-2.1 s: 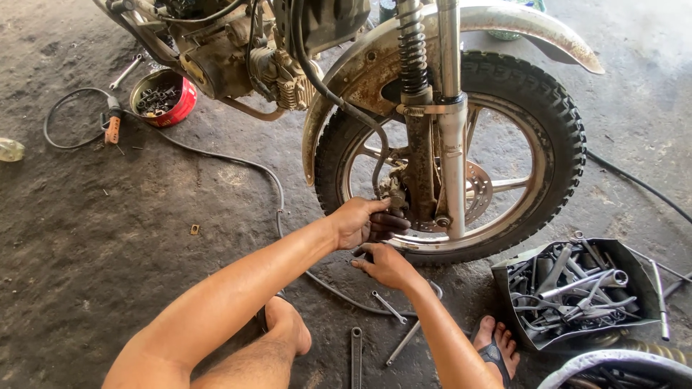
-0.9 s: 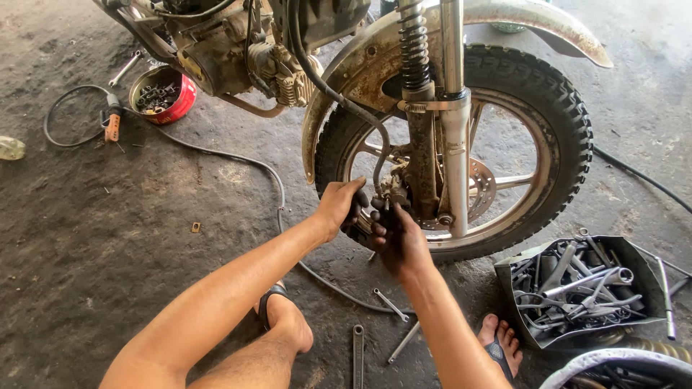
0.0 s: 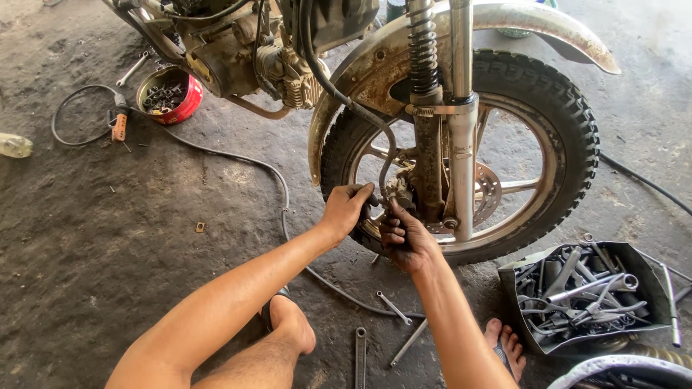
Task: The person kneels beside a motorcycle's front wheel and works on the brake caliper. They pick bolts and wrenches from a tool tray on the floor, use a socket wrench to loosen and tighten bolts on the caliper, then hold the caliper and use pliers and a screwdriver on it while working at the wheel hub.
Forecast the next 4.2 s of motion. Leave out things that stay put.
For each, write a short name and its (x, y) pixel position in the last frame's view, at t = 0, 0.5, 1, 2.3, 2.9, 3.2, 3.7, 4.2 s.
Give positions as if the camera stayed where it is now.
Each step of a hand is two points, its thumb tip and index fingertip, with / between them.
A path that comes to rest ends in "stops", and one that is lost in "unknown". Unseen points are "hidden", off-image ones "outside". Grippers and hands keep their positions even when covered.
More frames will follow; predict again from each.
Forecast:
small caliper bolt: hidden hidden hidden (389, 208) (388, 244) (389, 258) (390, 281) (390, 281)
left hand: (371, 185)/(375, 206) (382, 193)/(373, 194) (389, 202)/(384, 201) (403, 205)/(386, 206) (401, 247)/(384, 250) (391, 253)/(376, 248) (396, 270)/(383, 261) (399, 288)/(389, 278)
right hand: (397, 201)/(394, 209) (387, 210)/(385, 215) (388, 226)/(380, 230) (395, 225)/(385, 230) (404, 228)/(388, 229) (389, 257)/(387, 265) (457, 274)/(457, 275) (483, 296)/(493, 295)

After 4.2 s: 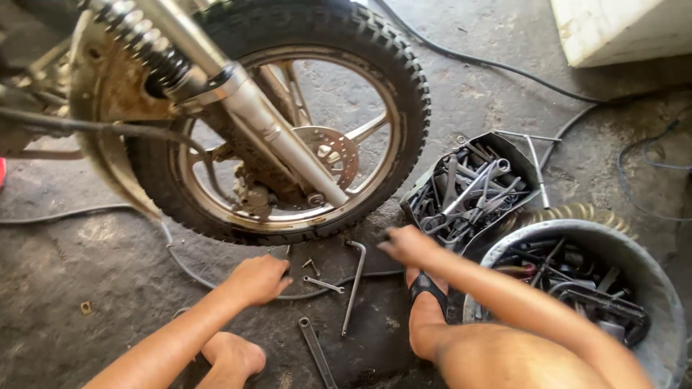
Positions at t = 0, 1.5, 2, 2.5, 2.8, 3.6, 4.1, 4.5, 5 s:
L-shaped socket wrench handle: (355, 287) (307, 293) (301, 291) (301, 290) (300, 284) (300, 285) (279, 302) (273, 300) (265, 302)
deep steel socket: hidden hidden hidden hidden (503, 160) (354, 218) (334, 231) (321, 243) (297, 239)
left hand: (290, 281)/(279, 275) (313, 302)/(302, 304) (306, 298)/(296, 302) (312, 295)/(299, 300) (311, 290)/(302, 292) (307, 295)/(287, 294) (285, 314)/(263, 307) (279, 310)/(253, 310) (266, 314)/(243, 318)
right hand: (379, 246)/(391, 239) (428, 197)/(450, 178) (486, 178)/(489, 169) (496, 169)/(503, 170) (520, 163)/(532, 160) (364, 224)/(351, 217) (338, 232)/(330, 228) (323, 240)/(321, 238) (293, 247)/(294, 246)

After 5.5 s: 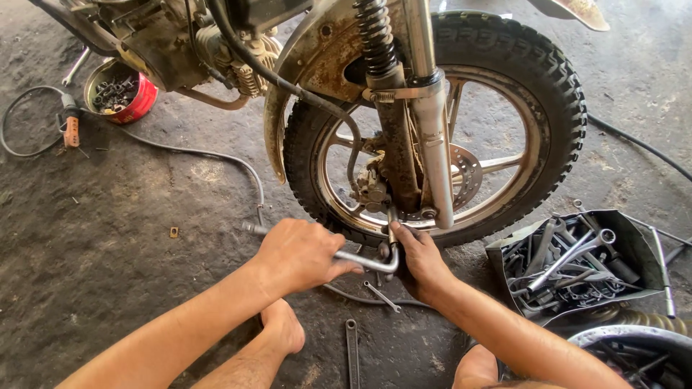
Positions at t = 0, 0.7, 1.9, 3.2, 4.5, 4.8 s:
L-shaped socket wrench handle: (339, 255) (333, 223) (340, 247) (323, 248) (496, 260) (481, 289)
deep steel socket: (393, 225) (385, 222) (389, 221) hidden (399, 226) (372, 245)
left hand: (362, 273)/(325, 259) (360, 255)/(333, 236) (356, 245)/(294, 239) (383, 211)/(268, 174) (565, 311)/(568, 260) (387, 356)/(391, 299)
right hand: (392, 226)/(383, 235) (390, 214)/(383, 234) (388, 219)/(386, 232) (399, 221)/(397, 239) (413, 267)/(408, 226) (400, 296)/(393, 249)

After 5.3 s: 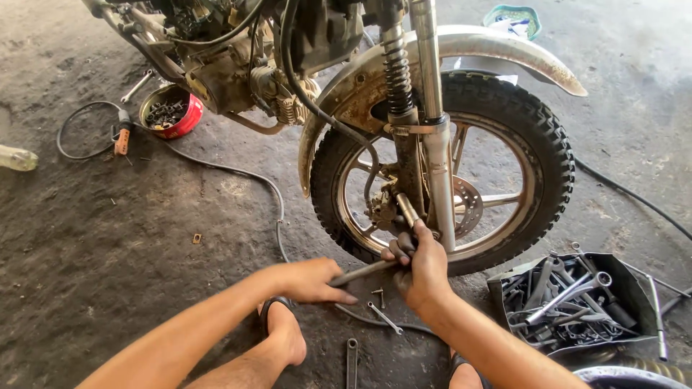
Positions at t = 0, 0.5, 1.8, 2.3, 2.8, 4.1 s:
L-shaped socket wrench handle: (359, 273) (324, 219) (348, 246) (398, 246) (337, 233) (427, 342)
deep steel socket: (407, 209) (393, 195) (414, 195) (387, 210) hidden (445, 281)
left hand: (353, 304)/(326, 298) (311, 231)/(293, 216) (349, 261)/(340, 261) (539, 176)/(559, 177) (395, 173)/(384, 149) (402, 194)/(402, 193)
right hand: (417, 220)/(399, 222) (398, 201)/(389, 215) (410, 202)/(401, 217) (429, 205)/(438, 186) (448, 221)/(439, 227) (458, 286)/(456, 292)

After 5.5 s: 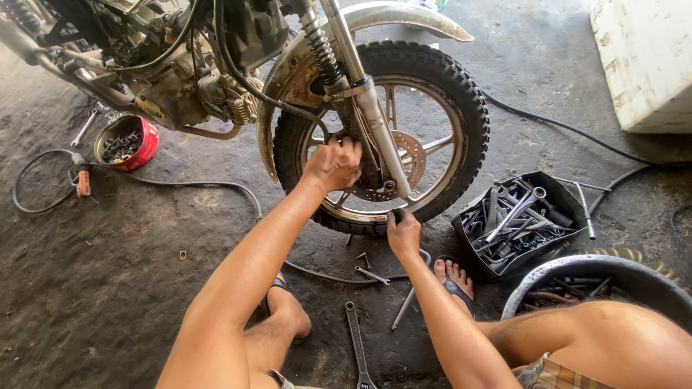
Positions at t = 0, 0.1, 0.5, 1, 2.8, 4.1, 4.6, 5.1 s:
plastic basket with red bags: hidden hidden hidden outside hidden (232, 337) (258, 291) (310, 195)
left hand: (349, 152)/(342, 160) (348, 160)/(344, 164) (203, 220)/(186, 221) outside outside (235, 359)/(240, 358) unknown
right hand: (391, 212)/(396, 209) (386, 212)/(389, 211) (377, 222)/(385, 206) (321, 274)/(310, 267) unknown

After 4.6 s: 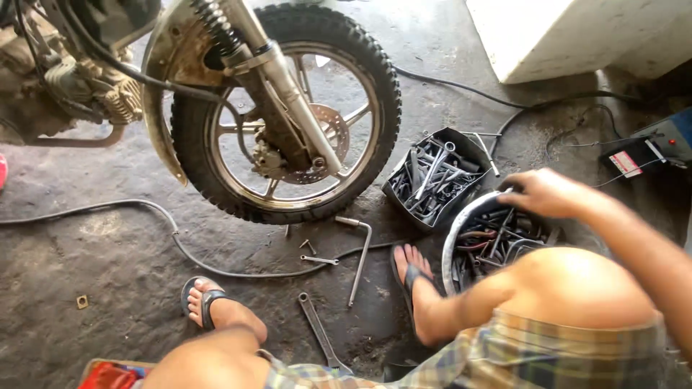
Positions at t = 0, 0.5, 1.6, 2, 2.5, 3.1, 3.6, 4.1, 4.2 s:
plastic basket with red bags: (156, 368) (169, 239) (443, 180) (438, 170) stops
right hand: (501, 201)/(501, 191) (426, 237)/(420, 233) (456, 199)/(463, 195) (480, 159)/(483, 152) (329, 214)/(330, 199) (288, 216)/(291, 220) (290, 214)/(289, 221) (293, 180)/(291, 184) (296, 182)/(293, 188)

